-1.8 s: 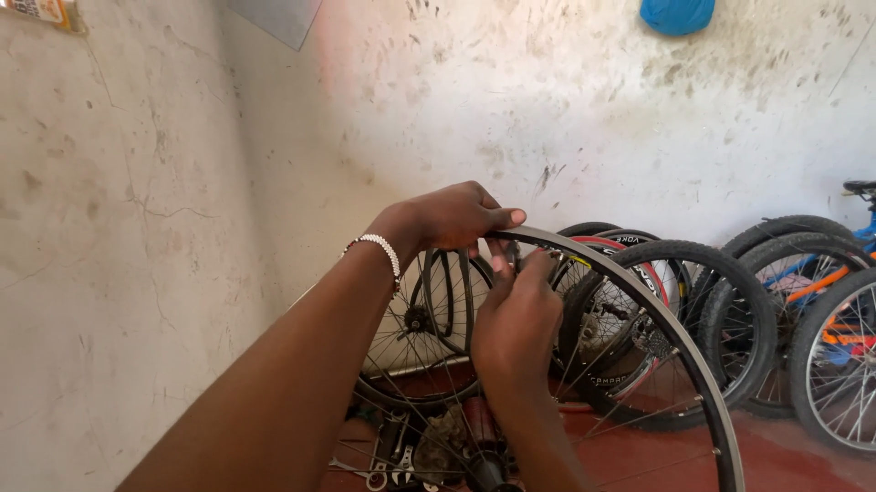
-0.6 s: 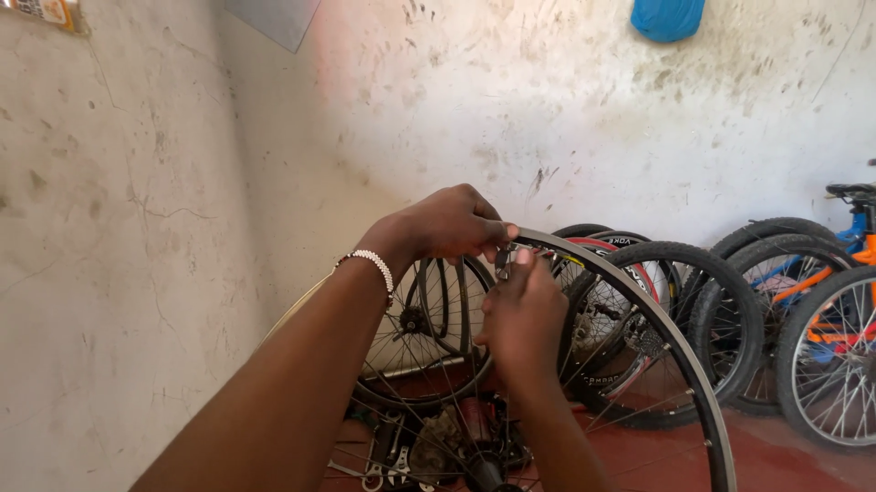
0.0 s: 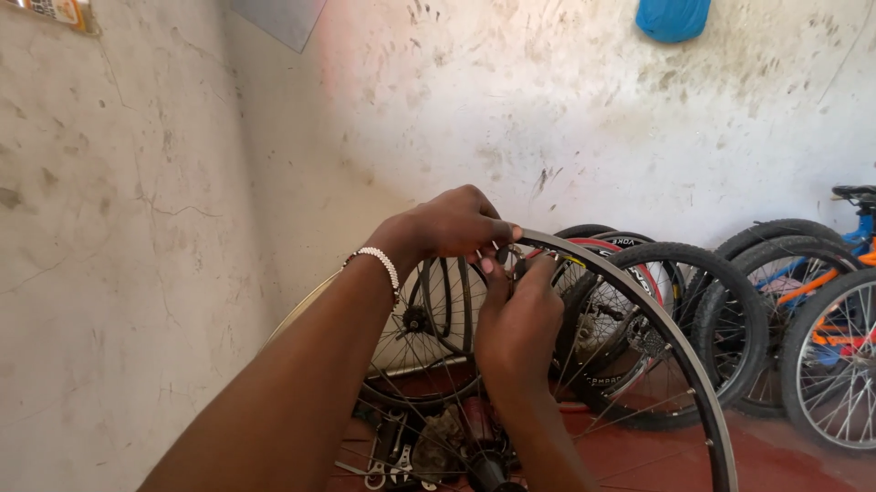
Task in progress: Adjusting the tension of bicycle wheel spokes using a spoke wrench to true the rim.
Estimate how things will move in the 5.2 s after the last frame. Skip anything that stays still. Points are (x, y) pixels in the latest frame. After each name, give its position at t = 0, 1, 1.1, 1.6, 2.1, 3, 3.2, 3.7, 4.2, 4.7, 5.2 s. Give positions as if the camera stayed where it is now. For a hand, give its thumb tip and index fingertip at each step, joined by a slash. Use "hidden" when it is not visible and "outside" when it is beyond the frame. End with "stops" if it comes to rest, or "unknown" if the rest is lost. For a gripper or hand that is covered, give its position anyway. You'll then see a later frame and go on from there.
left hand: (509, 234)/(509, 246) (505, 235)/(508, 239) (503, 233)/(506, 239) (500, 238)/(502, 243) (513, 249)/(500, 253) (487, 232)/(491, 244) (494, 233)/(497, 244) (493, 231)/(492, 238) (495, 234)/(494, 238) (496, 230)/(495, 235) (492, 228)/(489, 231)
right hand: (496, 259)/(516, 271) (519, 257)/(509, 283) (530, 261)/(501, 292) (490, 270)/(522, 269) (518, 260)/(489, 281) (491, 264)/(523, 269) (506, 261)/(500, 276) (539, 256)/(516, 264) (516, 258)/(513, 270) (524, 267)/(525, 263) (482, 261)/(519, 266)

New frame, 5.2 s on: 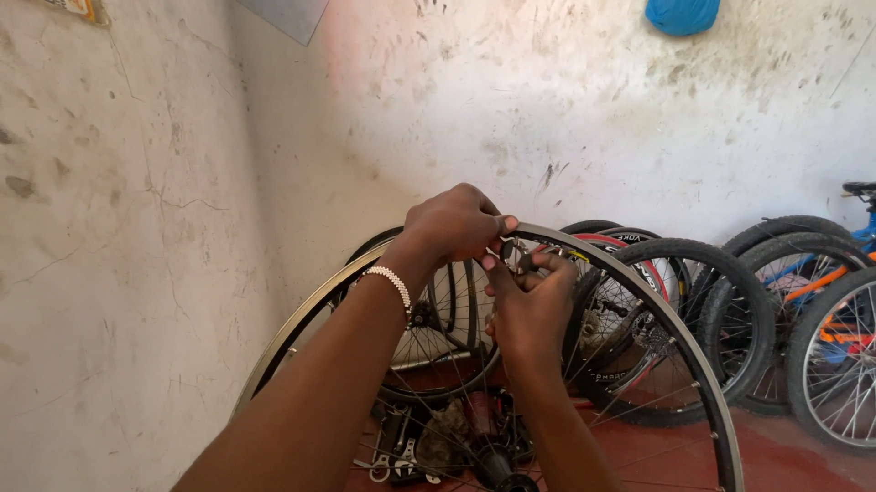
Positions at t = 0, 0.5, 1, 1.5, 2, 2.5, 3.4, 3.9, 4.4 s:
tireless bicycle wheel with silver and black rim: (493, 459) (495, 460) (497, 460) (500, 456) (502, 449) (500, 450) (498, 451) (496, 449) (504, 445)
round black and silver spoke wrench: (516, 256) (520, 256) (519, 262) (567, 251) (556, 251) (547, 253) (544, 250) stops
left hand: (503, 219)/(499, 223) (510, 224)/(513, 219) (515, 228)/(512, 221) (494, 224)/(496, 225) (498, 224)/(496, 219) (497, 225)/(494, 220) (504, 201)/(487, 221) (500, 202)/(484, 220) (560, 208)/(538, 232)
right hand: (493, 252)/(529, 258) (543, 248)/(520, 259) (531, 254)/(510, 266) (573, 254)/(554, 263) (558, 256)/(539, 274) (543, 260)/(541, 266) (564, 260)/(525, 260) (560, 252)/(519, 248) (555, 247)/(527, 252)

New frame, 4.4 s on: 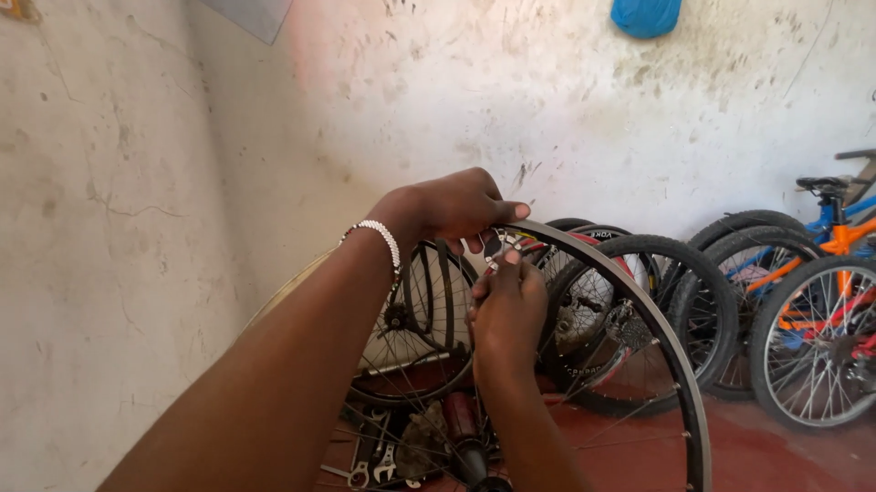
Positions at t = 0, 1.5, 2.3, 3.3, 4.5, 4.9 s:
tireless bicycle wheel with silver and black rim: (469, 461) (460, 475) (459, 478) (462, 479) (459, 473) (464, 480)
round black and silver spoke wrench: (502, 250) (491, 271) (491, 279) (497, 279) (490, 267) (502, 284)
left hand: (521, 212)/(501, 236) (492, 250)/(492, 242) (497, 262)/(487, 249) (508, 260)/(484, 247) (507, 255)/(488, 247) (514, 263)/(486, 246)
right hand: (517, 252)/(490, 258) (494, 270)/(495, 277) (480, 272)/(493, 278) (486, 277)/(500, 281) (508, 275)/(491, 278) (509, 276)/(500, 273)

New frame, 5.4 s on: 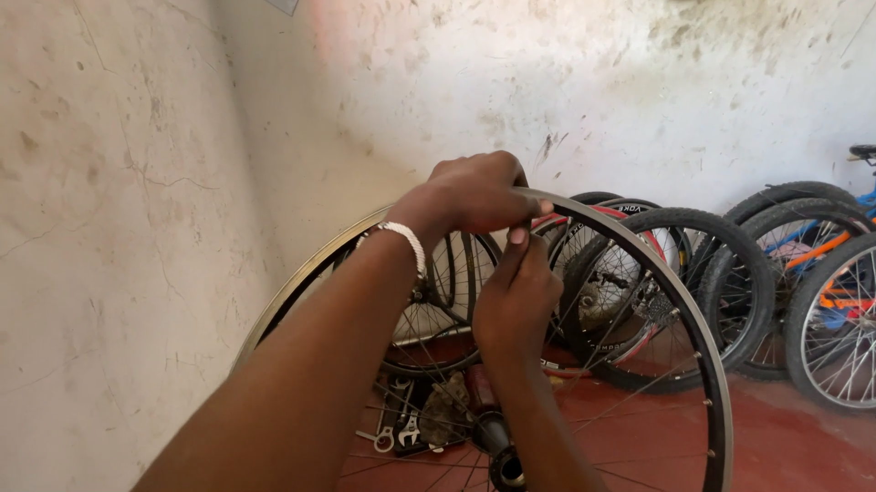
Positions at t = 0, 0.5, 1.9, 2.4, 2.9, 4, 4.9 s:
left hand: (536, 215)/(525, 213) (519, 223)/(509, 210) (519, 205)/(522, 200) (556, 167)/(522, 207) (524, 214)/(523, 200) (541, 173)/(524, 210) (523, 183)/(529, 205)
right hand: (532, 240)/(513, 244) (506, 239)/(529, 236) (524, 220)/(494, 249) (522, 231)/(518, 228) (533, 225)/(539, 224) (503, 229)/(543, 228) (532, 223)/(541, 222)

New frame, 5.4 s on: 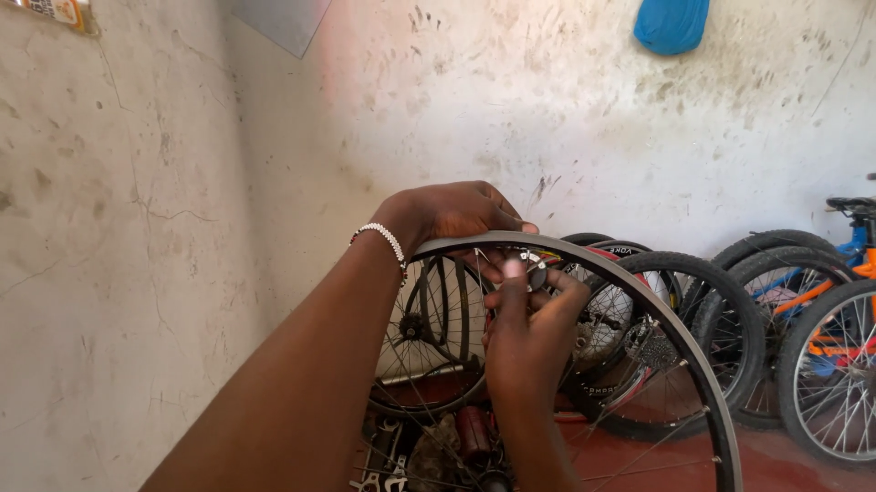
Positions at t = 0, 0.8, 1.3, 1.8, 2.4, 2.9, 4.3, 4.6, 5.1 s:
round black and silver spoke wrench: (530, 269) (527, 271) (528, 272) (526, 269) (526, 271) (527, 268) (528, 278) (541, 280) (599, 291)
left hand: (538, 233)/(534, 257) (520, 239)/(535, 247) (520, 235)/(532, 243) (534, 238)/(532, 248) (522, 239)/(530, 246) (526, 237)/(532, 247) (527, 233)/(537, 242) (548, 232)/(529, 254) (544, 234)/(519, 247)
right hand: (515, 264)/(533, 276) (562, 268)/(516, 277) (546, 279)/(539, 267) (544, 264)/(508, 274) (544, 275)/(540, 274) (549, 263)/(530, 273) (547, 277)/(523, 284) (558, 277)/(546, 295) (622, 285)/(615, 298)

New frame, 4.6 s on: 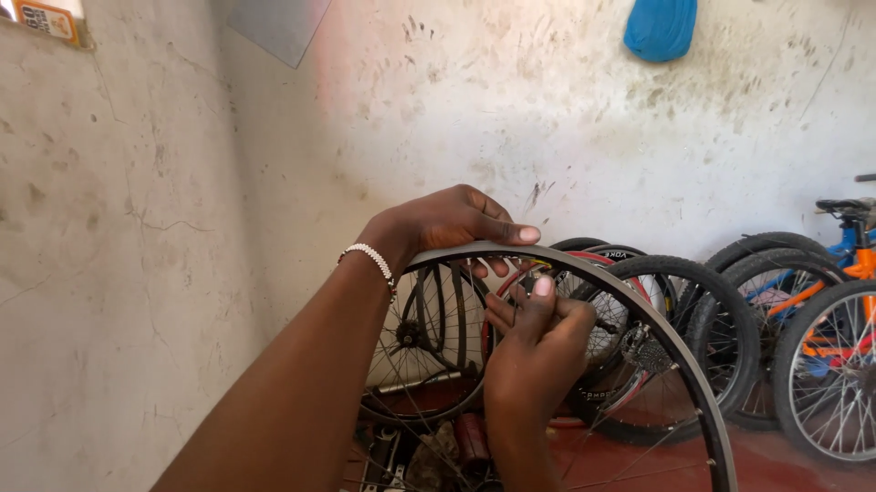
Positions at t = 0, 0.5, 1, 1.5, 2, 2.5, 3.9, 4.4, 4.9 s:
tireless bicycle wheel with silver and black rim: (482, 482) (487, 485) (495, 481) (500, 478) (497, 482) (505, 477) (513, 473) (506, 474) (501, 481)
round black and silver spoke wrench: (531, 287) (588, 297) (561, 294) (561, 290) (559, 287) (560, 271) (557, 272) (553, 274) (545, 276)
left hand: (537, 239)/(519, 261) (533, 241)/(509, 255) (537, 243)/(501, 254) (536, 242)/(504, 251) (520, 244)/(504, 246) (534, 236)/(538, 227) (576, 250)/(572, 250) (569, 261)/(549, 260) (573, 252)/(555, 267)
right hand: (548, 284)/(537, 301) (610, 290)/(604, 304) (593, 291)/(550, 288) (557, 274)/(556, 279) (591, 279)/(545, 285) (591, 257)/(553, 270) (572, 268)/(549, 281) (529, 277)/(580, 280) (559, 279)/(537, 302)

